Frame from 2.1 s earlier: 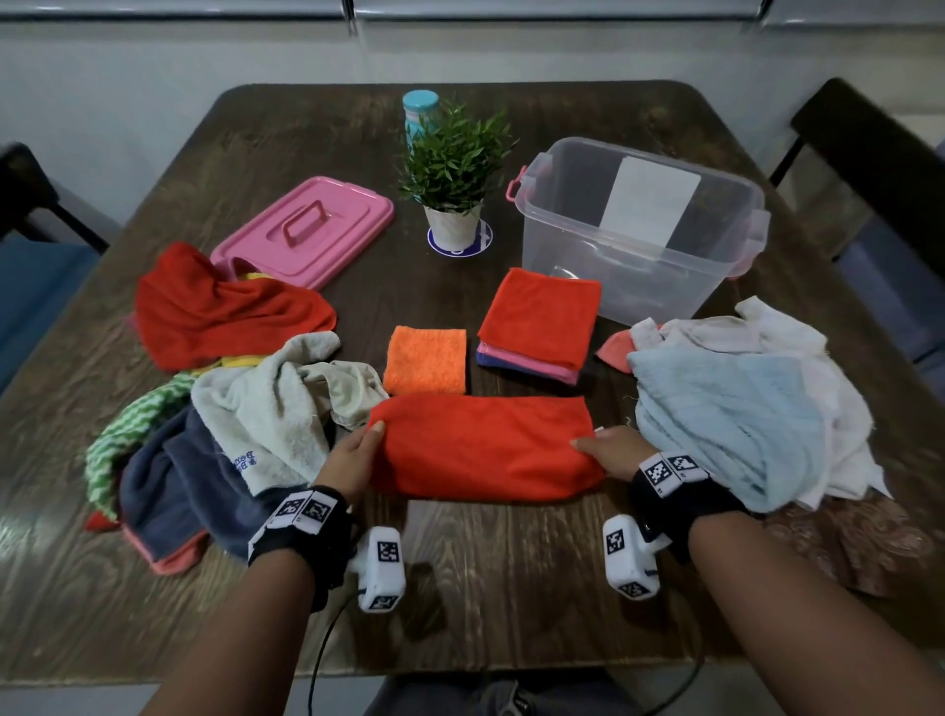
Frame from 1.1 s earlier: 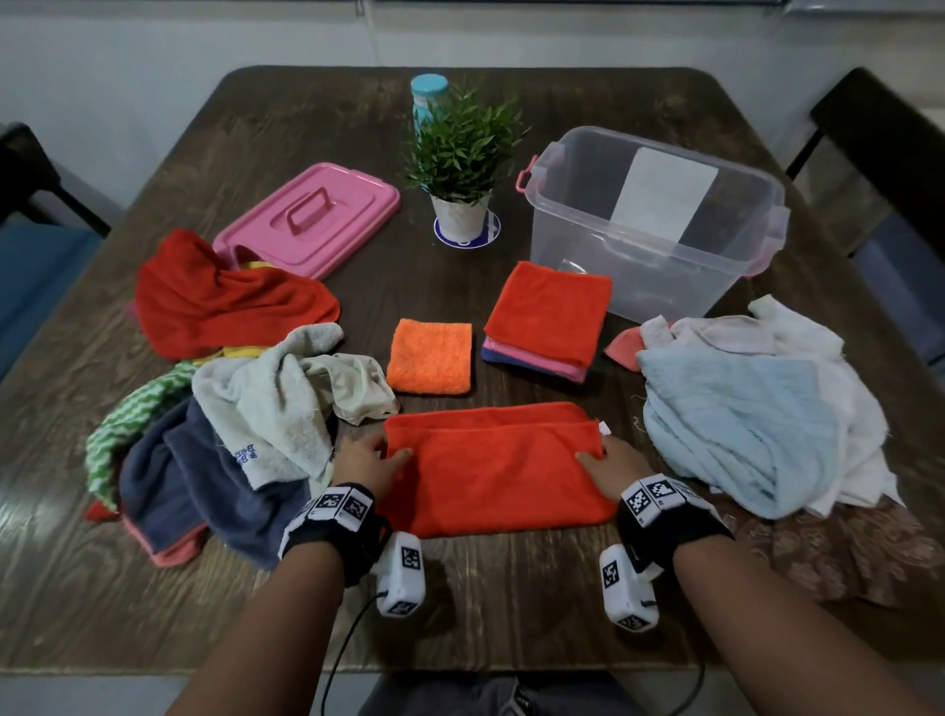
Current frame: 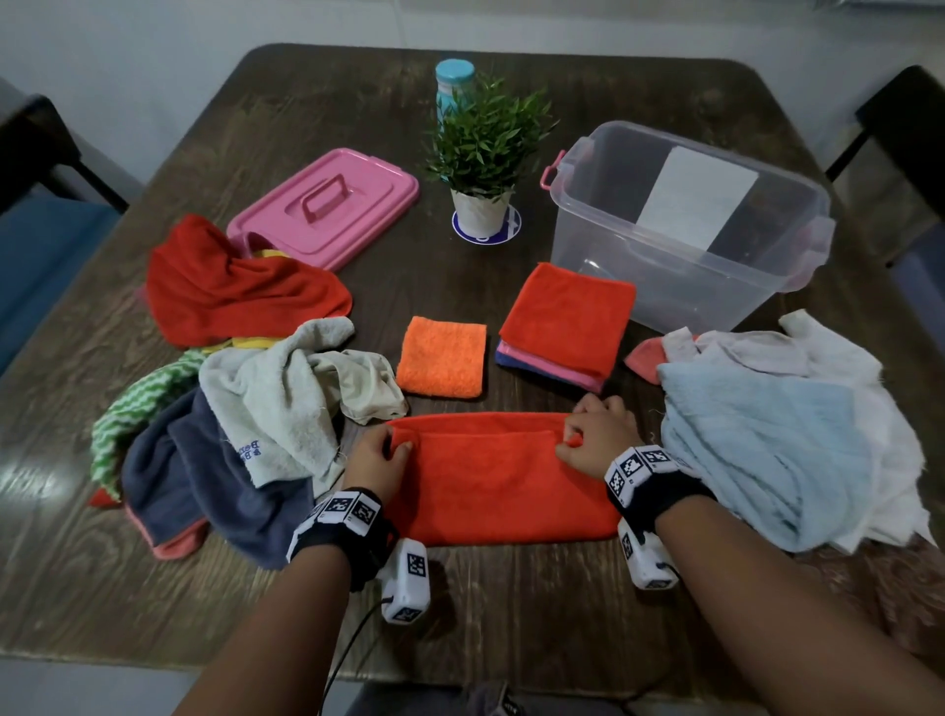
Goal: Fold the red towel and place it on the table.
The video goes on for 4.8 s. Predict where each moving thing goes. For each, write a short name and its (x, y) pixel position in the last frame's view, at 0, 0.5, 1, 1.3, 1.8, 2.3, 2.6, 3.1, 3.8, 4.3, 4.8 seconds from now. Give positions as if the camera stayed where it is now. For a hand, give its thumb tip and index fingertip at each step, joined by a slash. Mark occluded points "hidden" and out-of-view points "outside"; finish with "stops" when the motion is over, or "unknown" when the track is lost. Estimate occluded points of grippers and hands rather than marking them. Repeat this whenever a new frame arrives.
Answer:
left hand: (407, 440)/(401, 435) (402, 436)/(400, 436) (385, 423)/(395, 421) (403, 448)/(383, 408) (405, 473)/(401, 419) (404, 489)/(399, 431) (413, 506)/(391, 432) (402, 496)/(390, 432) (493, 511)/(481, 470) (489, 514)/(441, 432) (477, 511)/(428, 423)
right hand: (556, 447)/(568, 448) (595, 426)/(601, 432) (596, 404)/(602, 408) (587, 437)/(612, 420) (576, 465)/(587, 418) (600, 474)/(606, 422) (595, 473)/(606, 422) (613, 479)/(616, 432) (500, 509)/(511, 459) (531, 486)/(575, 446) (517, 497)/(567, 421)

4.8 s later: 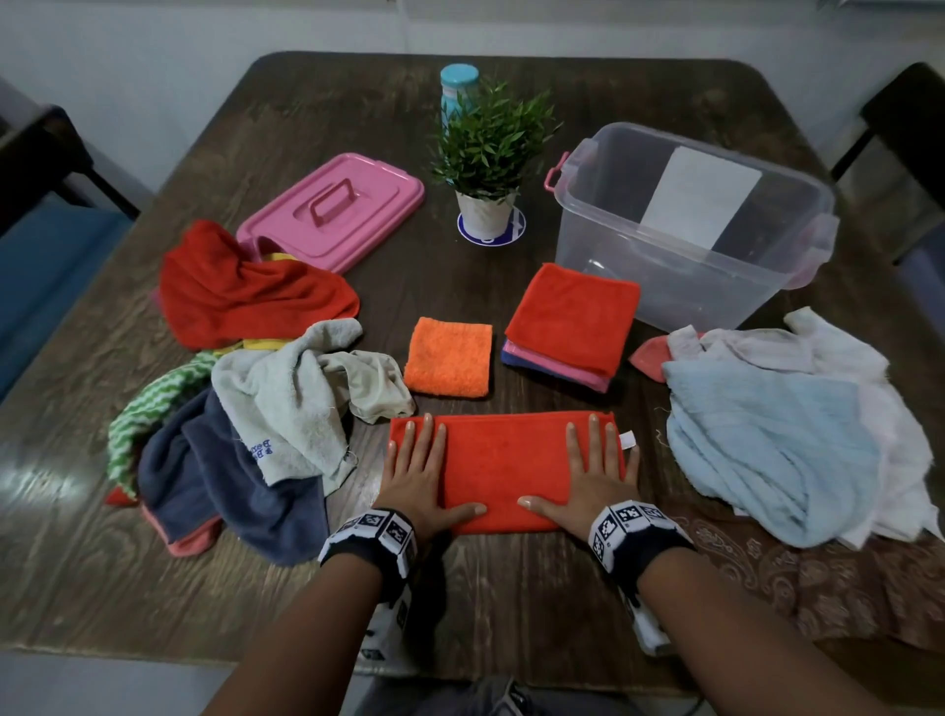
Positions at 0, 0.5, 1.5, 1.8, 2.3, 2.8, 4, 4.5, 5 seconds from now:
red towel with white tag: (505, 471) (502, 473) (550, 464) (553, 466) (564, 468) (558, 468) (554, 474) (569, 347) (580, 288)
left hand: (485, 508)/(436, 421) (423, 472)/(387, 459) (545, 462)/(545, 443) (518, 476)/(533, 463) (541, 499)/(535, 434) (540, 503)/(523, 435) (523, 478)/(510, 460) (520, 338)/(507, 327) (533, 280)/(549, 273)
right hand: (524, 494)/(573, 419) (534, 504)/(576, 435) (537, 414)/(517, 442) (568, 448)/(561, 451) (599, 451)/(602, 446) (591, 463)/(618, 423) (573, 468)/(586, 459) (599, 352)/(631, 321) (616, 302)/(614, 297)

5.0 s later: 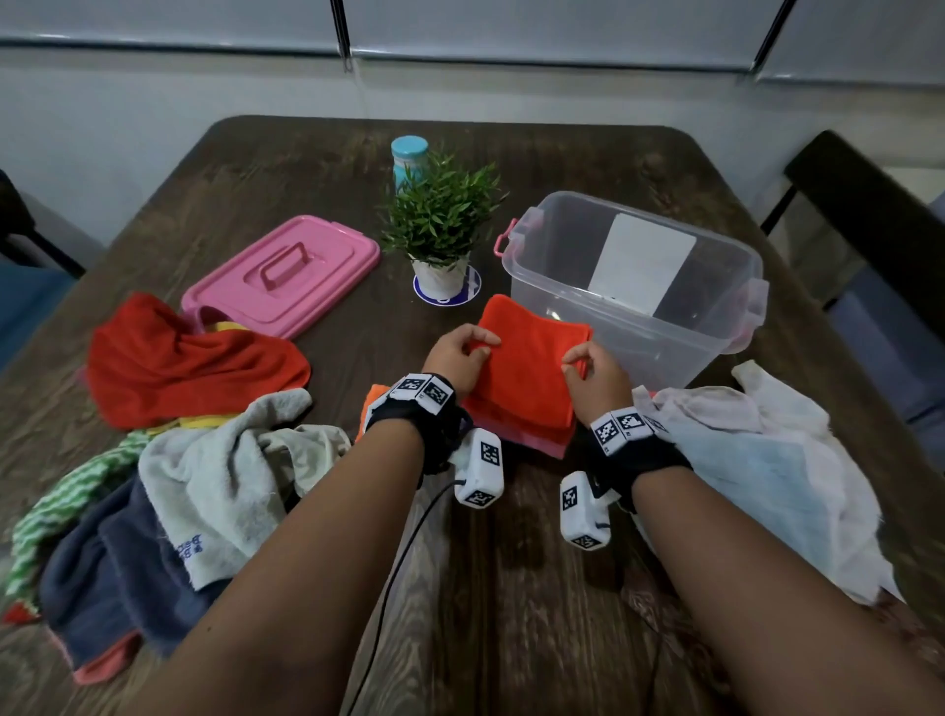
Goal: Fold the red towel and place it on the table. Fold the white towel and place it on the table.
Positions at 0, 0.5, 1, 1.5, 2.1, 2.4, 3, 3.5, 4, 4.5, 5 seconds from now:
red towel with white tag: (526, 363) (525, 368) (513, 391) stops
white towel with blue lettering: (219, 489) (219, 489) (219, 489) (210, 466) (248, 493) (354, 455) (412, 491) (450, 482) (487, 488) (483, 438) (508, 434)
left hand: (484, 348)/(499, 342) (486, 391)/(487, 346) (481, 418)/(480, 368) (299, 516)/(244, 491) (236, 459)/(226, 450) (284, 411)/(282, 387) (469, 435)/(427, 380) (436, 376)/(423, 418) (461, 419)/(482, 390) (427, 401)/(434, 406) (359, 398)/(339, 400)
right hand: (567, 368)/(564, 364) (569, 395)/(568, 362) (534, 406)/(556, 372) (465, 518)/(457, 494) (421, 590)/(405, 547) (385, 511)/(418, 414) (452, 445)/(443, 434) (479, 441)/(470, 404) (525, 395)/(505, 356) (558, 338)/(539, 339) (653, 282)/(631, 331)

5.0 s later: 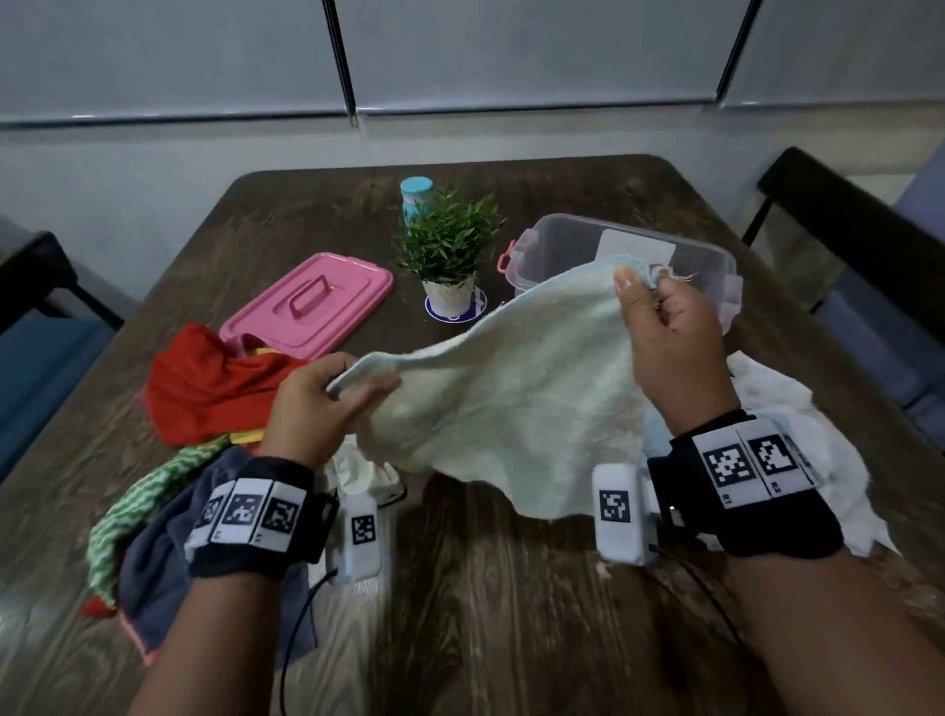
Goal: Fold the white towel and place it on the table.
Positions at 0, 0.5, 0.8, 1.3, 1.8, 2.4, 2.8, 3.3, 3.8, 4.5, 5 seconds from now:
white towel with blue lettering: (524, 399) (497, 390) (508, 434) (511, 529) (515, 551) (504, 532) (504, 541) (506, 540) (505, 545) stops
left hand: (399, 382)/(380, 388) (352, 361)/(366, 358) (324, 354)/(348, 357) (392, 448)/(389, 474) (416, 494)/(423, 502) (403, 489)/(407, 491) (409, 533)/(411, 546) (405, 545)/(383, 526) (385, 549)/(404, 519) (386, 563)/(401, 517) (396, 539)/(384, 504)
right hand: (627, 264)/(616, 307) (632, 295)/(622, 332) (659, 274)/(634, 286) (593, 420)/(622, 441) (601, 448)/(605, 480) (598, 466)/(600, 470) (593, 521)/(604, 532) (591, 516)/(612, 530) (598, 548)/(610, 550) (607, 569)/(620, 570) (602, 520)/(603, 491)

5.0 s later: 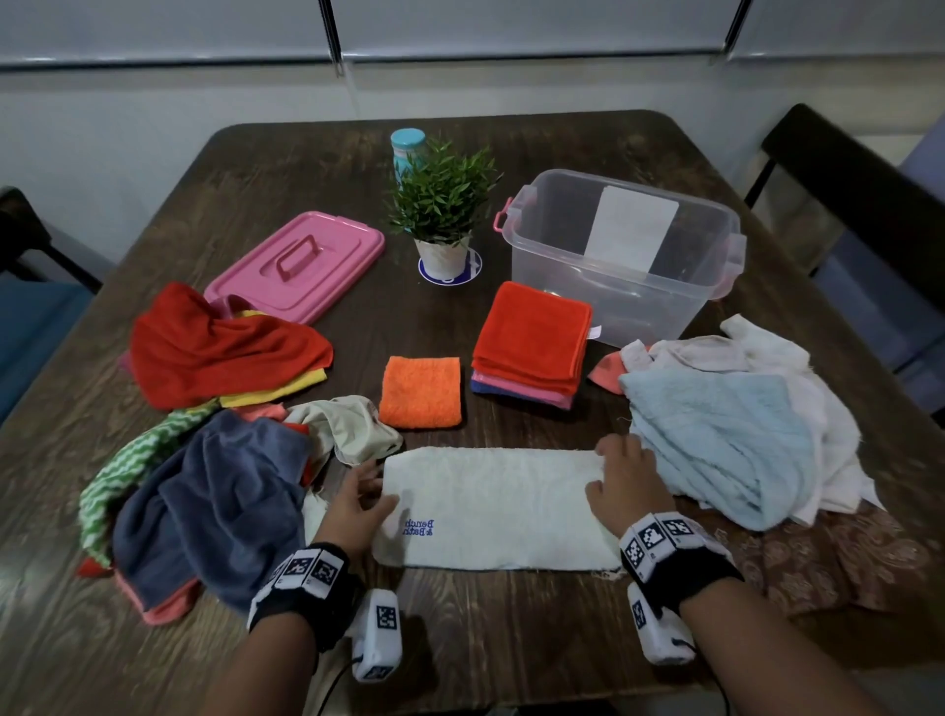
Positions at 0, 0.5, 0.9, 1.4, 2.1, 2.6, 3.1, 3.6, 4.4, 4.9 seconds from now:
white towel with blue lettering: (498, 509) (499, 508) (495, 505) (497, 503) (497, 503) (493, 504) (469, 498) (512, 491) (520, 503) (526, 503)
left hand: (392, 500)/(379, 466) (414, 476)/(399, 437) (398, 473)/(393, 435) (505, 511)/(496, 465) (467, 520)/(410, 449) (409, 494)/(392, 486) (378, 461)/(376, 447) (505, 476)/(521, 468) (490, 526)/(482, 462) (495, 498)/(498, 449)
right hand: (597, 480)/(598, 452) (532, 516)/(547, 465) (540, 514)/(551, 460) (505, 535)/(514, 489) (538, 500)/(576, 440) (530, 510)/(546, 461) (519, 478)/(530, 444) (509, 457)/(499, 464) (561, 486)/(565, 492) (567, 484)/(579, 482)

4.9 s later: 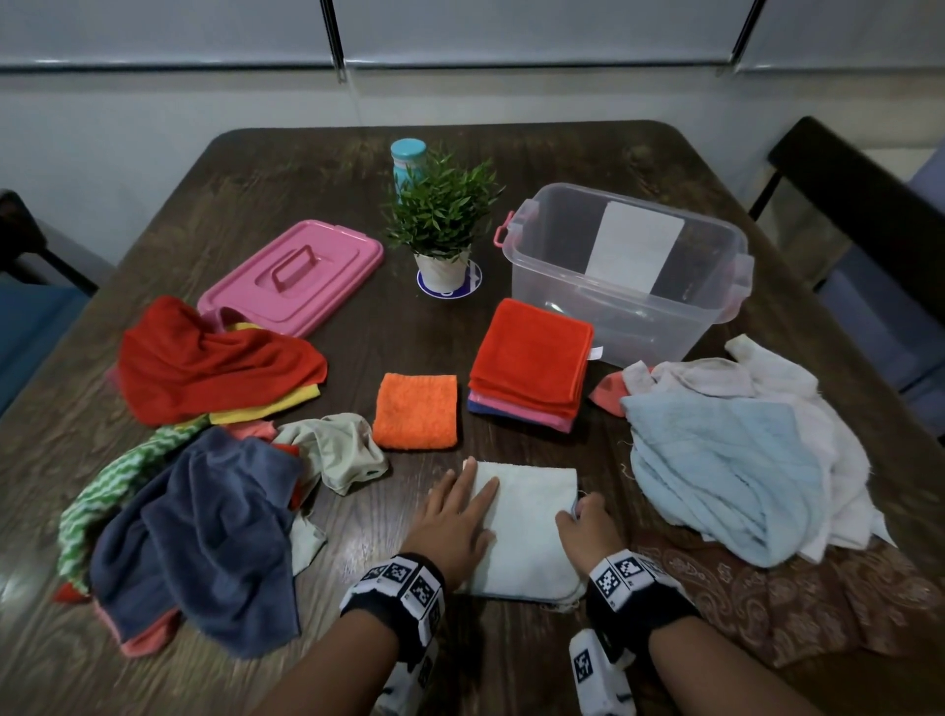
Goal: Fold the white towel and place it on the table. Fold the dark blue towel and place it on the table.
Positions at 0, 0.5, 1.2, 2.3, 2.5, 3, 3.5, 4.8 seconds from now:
white towel with blue lettering: (523, 531) (514, 529) (511, 530) (522, 442) (524, 418) (534, 339) (539, 344) (530, 348)
left hand: (491, 526)/(494, 474) (504, 518)/(497, 470) (475, 511)/(445, 471) (479, 417)/(473, 399) (473, 407)/(472, 373) (483, 355)/(504, 318) (497, 375)/(494, 315) (386, 469)/(372, 436)
right hand: (566, 512)/(578, 511) (495, 512)/(522, 498) (519, 525)/(560, 459) (553, 437)/(563, 419) (572, 404)/(603, 377) (582, 341)/(575, 309) (568, 362)/(578, 320) (477, 464)/(477, 446)

